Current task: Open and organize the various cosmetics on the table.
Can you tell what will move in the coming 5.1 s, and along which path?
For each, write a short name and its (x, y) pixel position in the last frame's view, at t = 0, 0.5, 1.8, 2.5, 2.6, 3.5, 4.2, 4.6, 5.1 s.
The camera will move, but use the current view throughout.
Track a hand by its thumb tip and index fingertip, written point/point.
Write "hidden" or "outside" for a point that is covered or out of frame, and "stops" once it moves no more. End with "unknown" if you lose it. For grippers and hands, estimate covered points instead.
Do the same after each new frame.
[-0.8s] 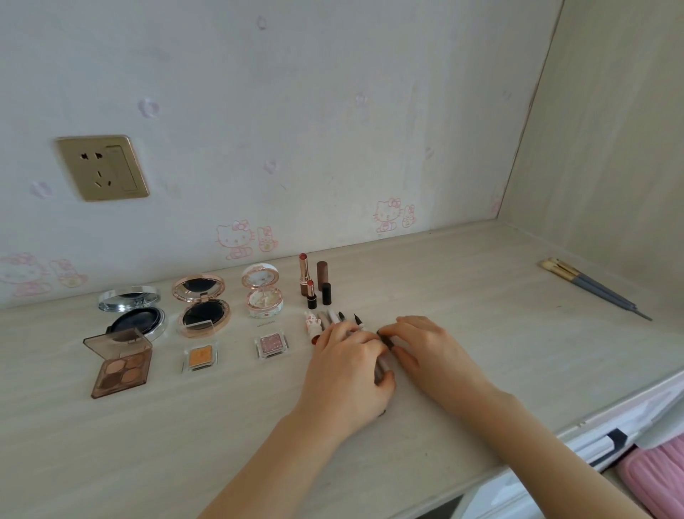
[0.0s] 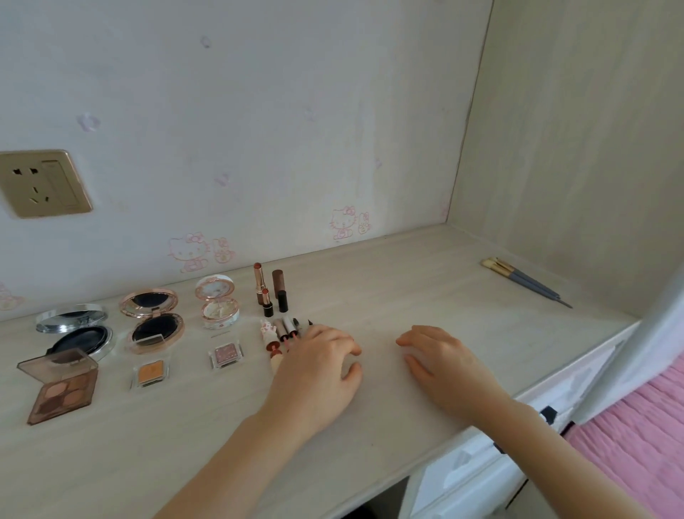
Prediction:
pair of gray-handled makeup brushes with fluffy tips: (513, 277) (513, 277) (486, 279) (473, 258) (483, 257) (482, 264) (474, 270) (468, 272) (458, 264)
bunch of slim gray-handled makeup brushes: (531, 281) (531, 281) (520, 291) (540, 279) (539, 274) (528, 285) (529, 266) (518, 280) (526, 277)
left hand: (360, 356)/(364, 345) (458, 331)/(465, 319) (489, 280)/(485, 282) (471, 258)/(461, 258) (484, 256)/(470, 259) (499, 280)/(472, 272) (467, 271)/(462, 268) (459, 273)/(455, 271) (456, 266)/(453, 275)
right hand: (409, 352)/(397, 338) (513, 326)/(502, 315) (519, 278)/(519, 284) (545, 279)/(548, 284) (547, 275)/(542, 281) (516, 285)/(537, 284) (530, 268)/(532, 268) (506, 279)/(523, 281) (524, 277)/(525, 280)

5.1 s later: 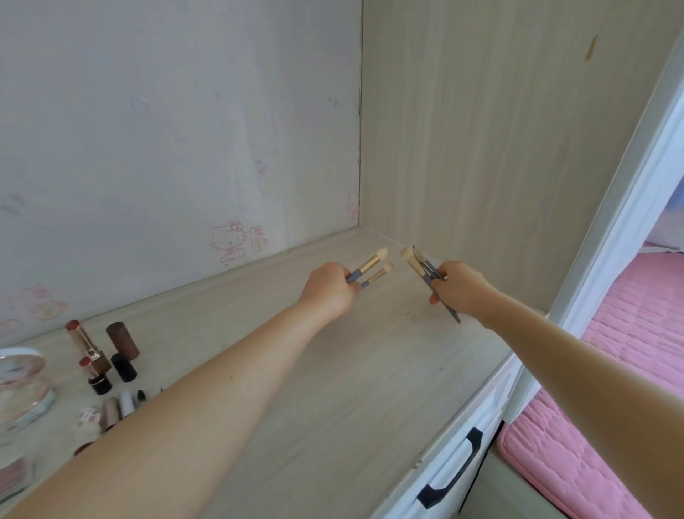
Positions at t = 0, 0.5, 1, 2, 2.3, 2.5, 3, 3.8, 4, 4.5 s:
pair of gray-handled makeup brushes with fluffy tips: (357, 279) (211, 366) outside outside outside outside outside outside outside outside
bunch of slim gray-handled makeup brushes: (435, 282) (346, 353) (84, 507) outside outside outside outside outside outside outside
left hand: (356, 282)/(353, 293) (217, 372)/(218, 392) outside outside outside outside outside outside outside outside
right hand: (432, 283)/(434, 286) (338, 347)/(327, 361) (95, 510)/outside outside outside outside outside outside outside outside

